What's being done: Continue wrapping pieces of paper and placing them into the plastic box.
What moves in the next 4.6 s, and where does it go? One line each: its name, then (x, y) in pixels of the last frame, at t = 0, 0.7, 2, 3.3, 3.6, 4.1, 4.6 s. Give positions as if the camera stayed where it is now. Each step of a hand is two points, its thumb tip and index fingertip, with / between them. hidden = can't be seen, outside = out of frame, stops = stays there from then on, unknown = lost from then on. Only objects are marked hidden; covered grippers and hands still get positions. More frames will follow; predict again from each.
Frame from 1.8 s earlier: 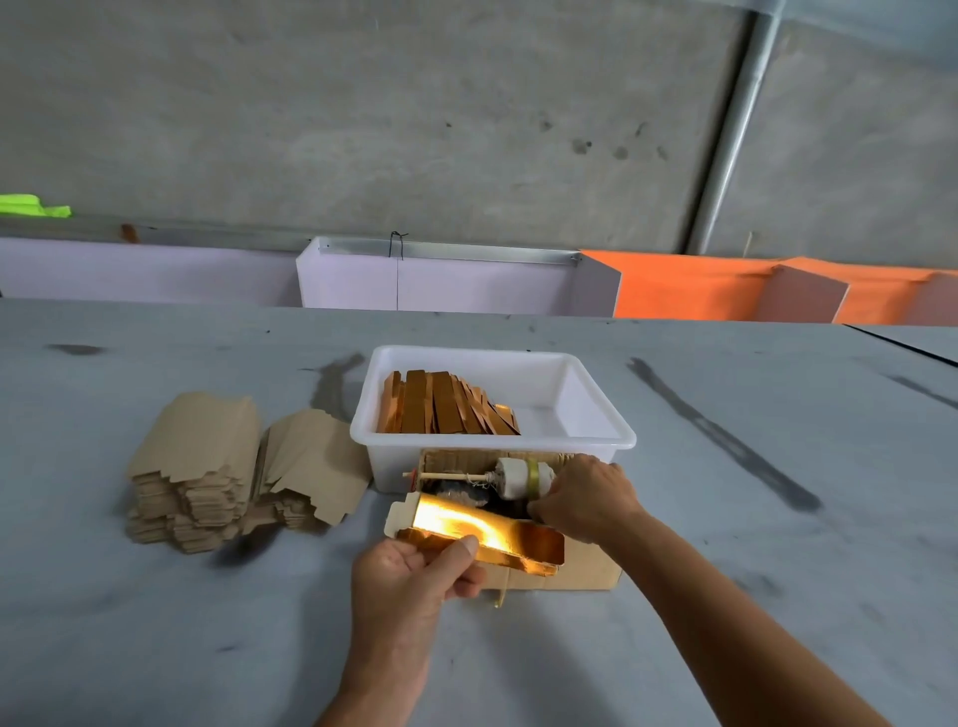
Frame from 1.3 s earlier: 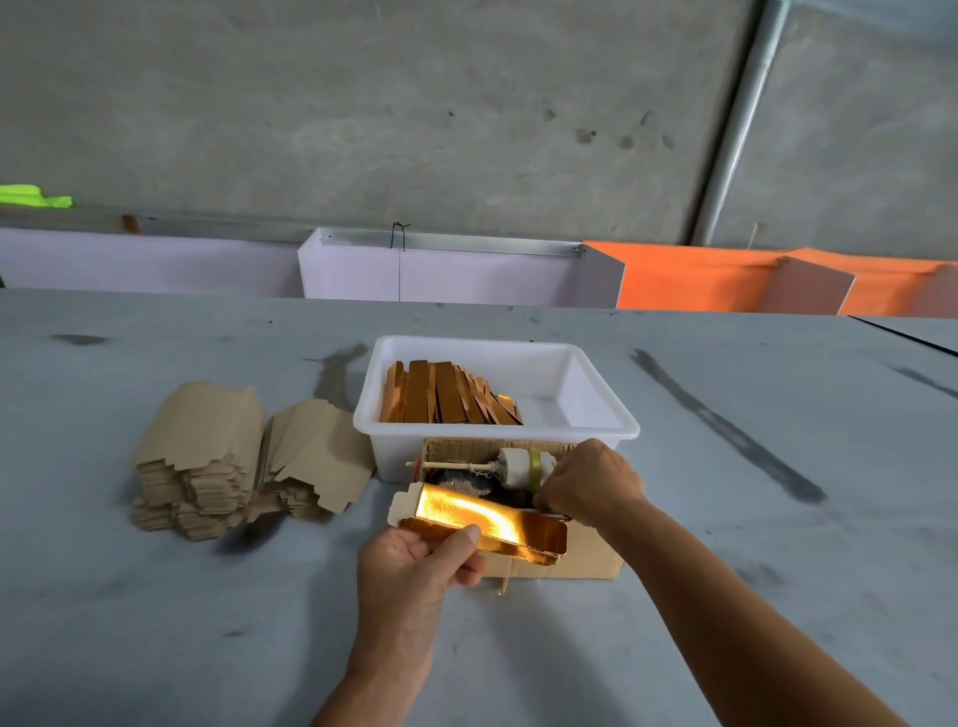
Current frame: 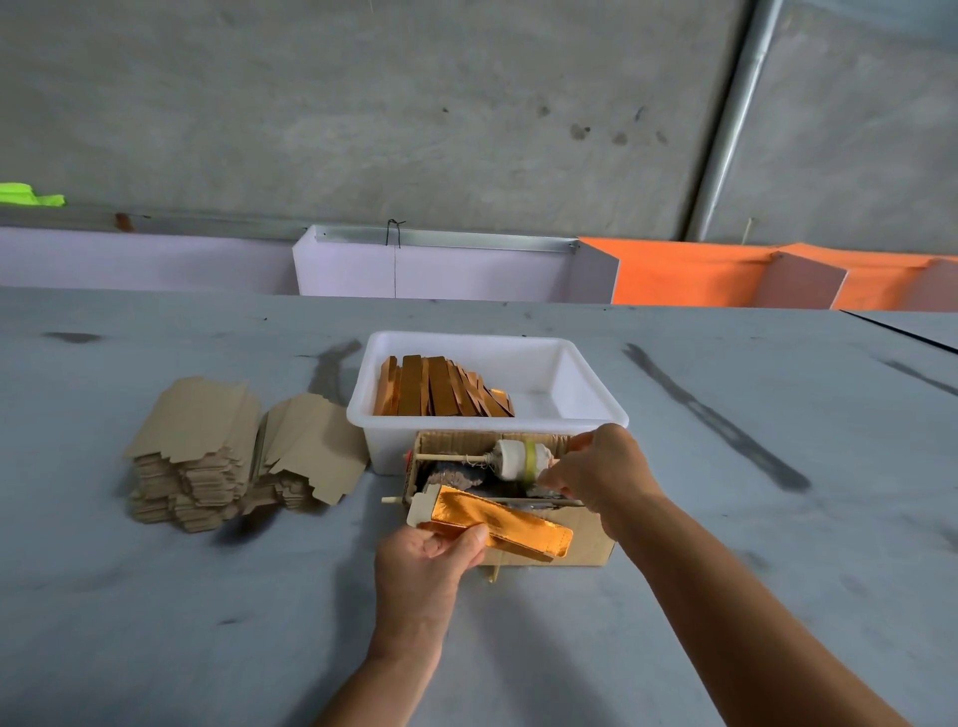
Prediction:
gold foil paper piece: (491, 523) (488, 526) (482, 537) (482, 553) (477, 557) (489, 560) (497, 571)
left hand: (484, 526)/(483, 526) (483, 532)/(476, 525) (490, 547)/(485, 542) (499, 552)/(483, 539) (496, 553)/(473, 545) (496, 545)/(479, 542) (507, 562)/(481, 559)
right hand: (538, 477)/(556, 452) (540, 512)/(576, 485) (512, 576)/(528, 574) (492, 584)/(481, 577) (502, 579)/(523, 546) (497, 598)/(528, 578) (497, 607)/(516, 581)

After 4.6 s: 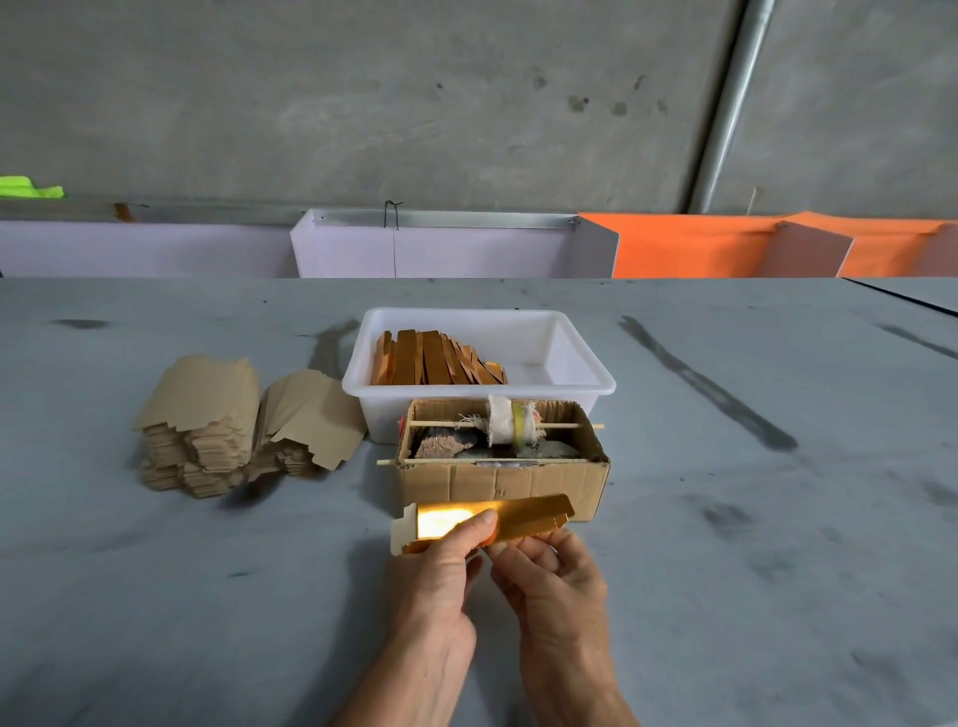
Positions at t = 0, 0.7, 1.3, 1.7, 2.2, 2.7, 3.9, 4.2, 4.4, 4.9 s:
gold foil paper piece: (484, 523) (489, 522) (501, 521) (496, 516) (477, 474) (454, 436) (482, 434) (485, 454) (486, 456) (495, 444)
left hand: (494, 516)/(470, 514) (485, 517)/(473, 518) (494, 519)/(477, 517) (489, 516)/(472, 516) (442, 483)/(441, 491) (423, 483)/(428, 473) (458, 446)/(461, 466) (460, 450)/(466, 468) (463, 455)/(469, 471) (487, 491)/(469, 463)
right hand: (483, 555)/(501, 530) (497, 542)/(511, 528) (494, 525)/(505, 520) (493, 513)/(516, 520) (490, 474)/(495, 486) (467, 450)/(462, 448) (513, 445)/(496, 436) (495, 462)/(490, 450) (495, 467)/(492, 448) (491, 457)/(496, 465)

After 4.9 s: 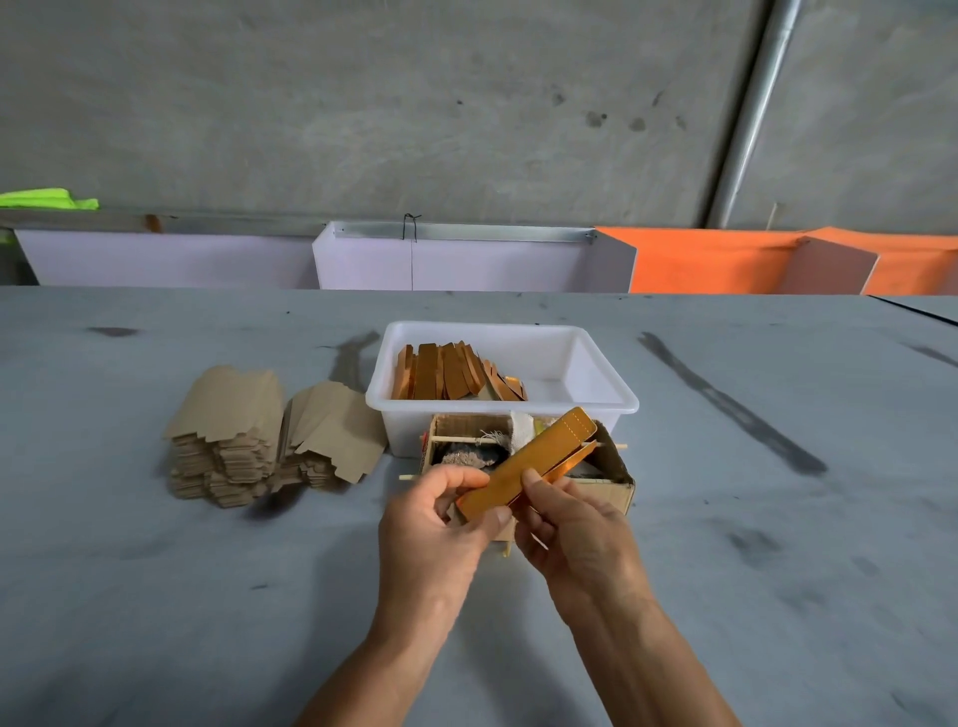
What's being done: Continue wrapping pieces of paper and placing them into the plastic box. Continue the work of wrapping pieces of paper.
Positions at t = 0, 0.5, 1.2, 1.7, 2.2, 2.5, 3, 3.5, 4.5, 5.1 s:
gold foil paper piece: (527, 466) (519, 449) (491, 353) (479, 368) (491, 368) stops
gold foil paper piece: (343, 432) (343, 432) (343, 432) (343, 432) (343, 432) (338, 419) (343, 442) (368, 395) (499, 593) (502, 606)
left hand: (512, 510)/(495, 482) (487, 467)/(476, 451) (458, 443)/(472, 421) (424, 429)/(446, 408) (309, 468)/(309, 435) (294, 474)/(299, 443) (296, 482)/(297, 450) (291, 429)/(271, 417) (453, 637)/(435, 647) (467, 635)/(456, 643)
right hand: (516, 476)/(522, 485) (508, 459)/(506, 464) (499, 349)/(496, 350) (464, 355)/(466, 358) (320, 422)/(326, 417) (320, 438)/(324, 437) (321, 436)/(332, 442) (396, 358)/(407, 386) (548, 634)/(545, 629) (549, 635)/(561, 637)

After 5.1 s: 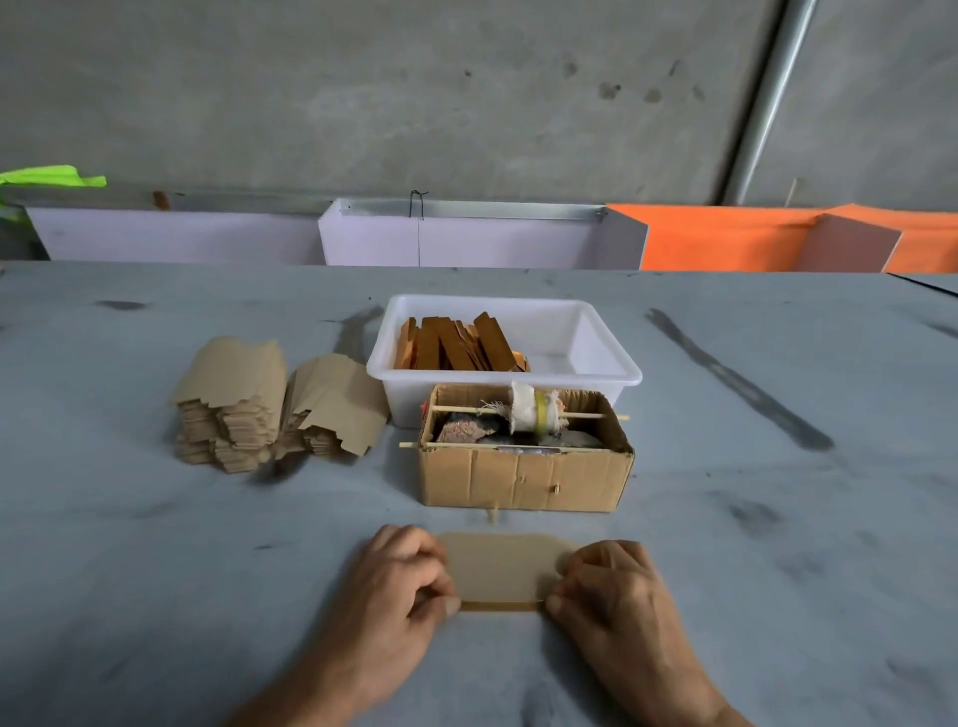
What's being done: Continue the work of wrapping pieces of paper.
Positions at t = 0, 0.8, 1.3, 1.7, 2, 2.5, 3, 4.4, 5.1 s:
gold foil paper piece: (500, 571) (501, 570) (508, 569) (508, 569) (501, 570) (489, 579) (487, 586) (493, 590) (497, 567)
left hand: (464, 596)/(453, 603) (459, 581)/(444, 583) (479, 601)/(485, 630) (452, 626)/(486, 629) (444, 546)/(463, 542) (479, 558)/(468, 532) (465, 540)/(476, 530) (417, 599)/(444, 605) (428, 594)/(430, 603)
right hand: (544, 597)/(557, 600) (550, 580)/(559, 583) (549, 601)/(554, 594) (547, 646)/(526, 636) (573, 658)/(547, 641) (524, 531)/(503, 517) (513, 524)/(495, 529) (567, 585)/(537, 582) (596, 565)/(570, 545)

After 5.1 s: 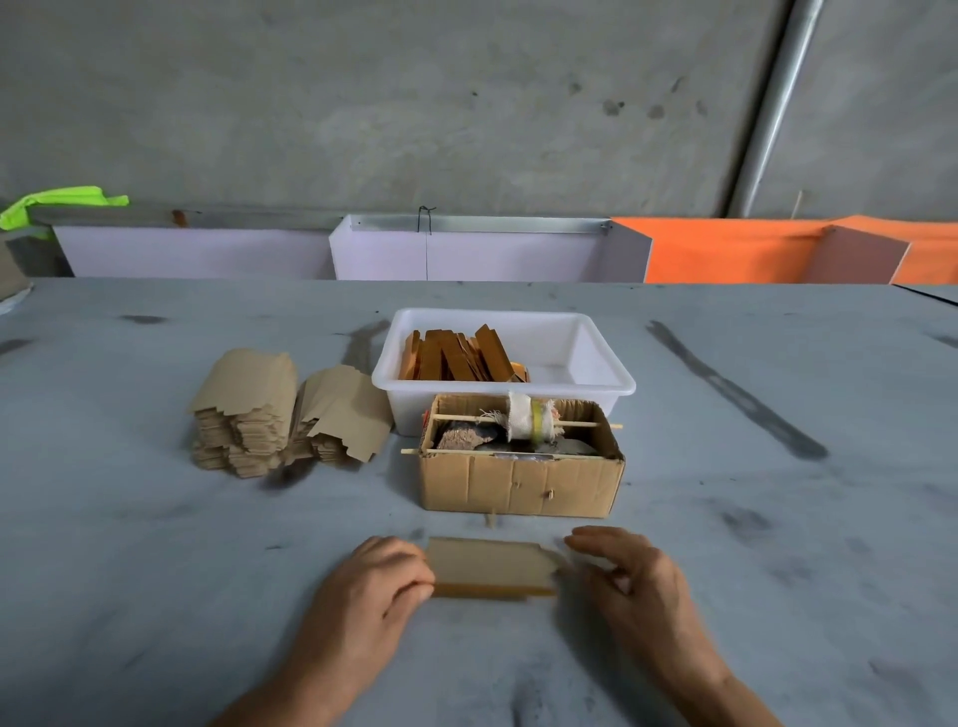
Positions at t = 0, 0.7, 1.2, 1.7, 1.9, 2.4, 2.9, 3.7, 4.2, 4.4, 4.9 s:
gold foil paper piece: (491, 568) (528, 491) (519, 520) (509, 501) (506, 500) (493, 480) (491, 460) (494, 457) (506, 467) stops
left hand: (426, 592)/(427, 601) (436, 501)/(426, 483) (477, 532)/(469, 520) (470, 508)/(474, 519) (471, 506)/(463, 518) (461, 486)/(457, 496) (458, 455)/(458, 475) (463, 471)/(461, 469) (480, 482)/(472, 451) (494, 496)/(457, 439) (494, 481)/(499, 486)
right hand: (586, 567)/(561, 548) (569, 517)/(559, 522) (556, 539)/(551, 553) (563, 517)/(555, 515) (560, 515)/(555, 528) (540, 499)/(536, 512) (540, 488)/(537, 495) (547, 481)/(552, 493) (524, 495)/(570, 474) (504, 490)/(534, 480) (522, 500)/(522, 494)

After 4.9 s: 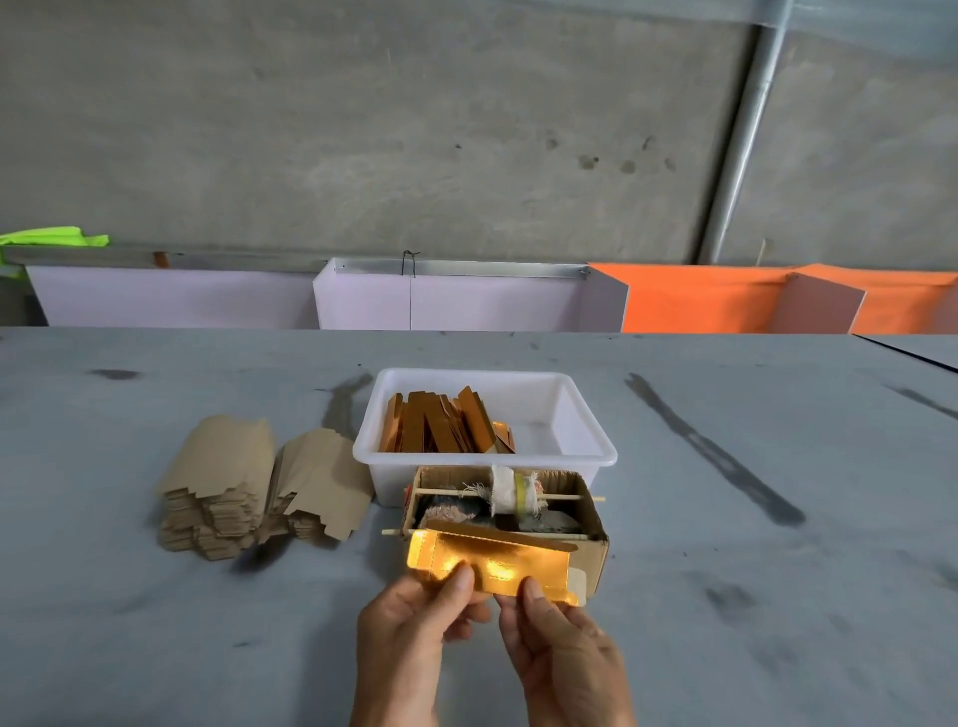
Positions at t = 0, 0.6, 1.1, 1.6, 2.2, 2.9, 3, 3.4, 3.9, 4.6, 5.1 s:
gold foil paper piece: (494, 565) (512, 572) (524, 597) (512, 588) (521, 590) (494, 584) (490, 577) (468, 540) (461, 554) stops
left hand: (478, 577)/(483, 582) (478, 612)/(473, 588) (509, 640)/(494, 619) (495, 635)/(497, 613) (506, 647)/(501, 603) (496, 608)/(493, 595) (493, 596)/(492, 591) (468, 552)/(467, 548) (460, 562)/(463, 568) stops
right hand: (506, 596)/(507, 589) (529, 594)/(528, 583) (526, 611)/(513, 590) (509, 626)/(500, 617) (522, 611)/(534, 631) (520, 593)/(526, 595) (518, 587)/(523, 591) (557, 511)/(543, 511) (527, 504)/(536, 505) (541, 494)/(538, 493) (537, 503)/(532, 502)

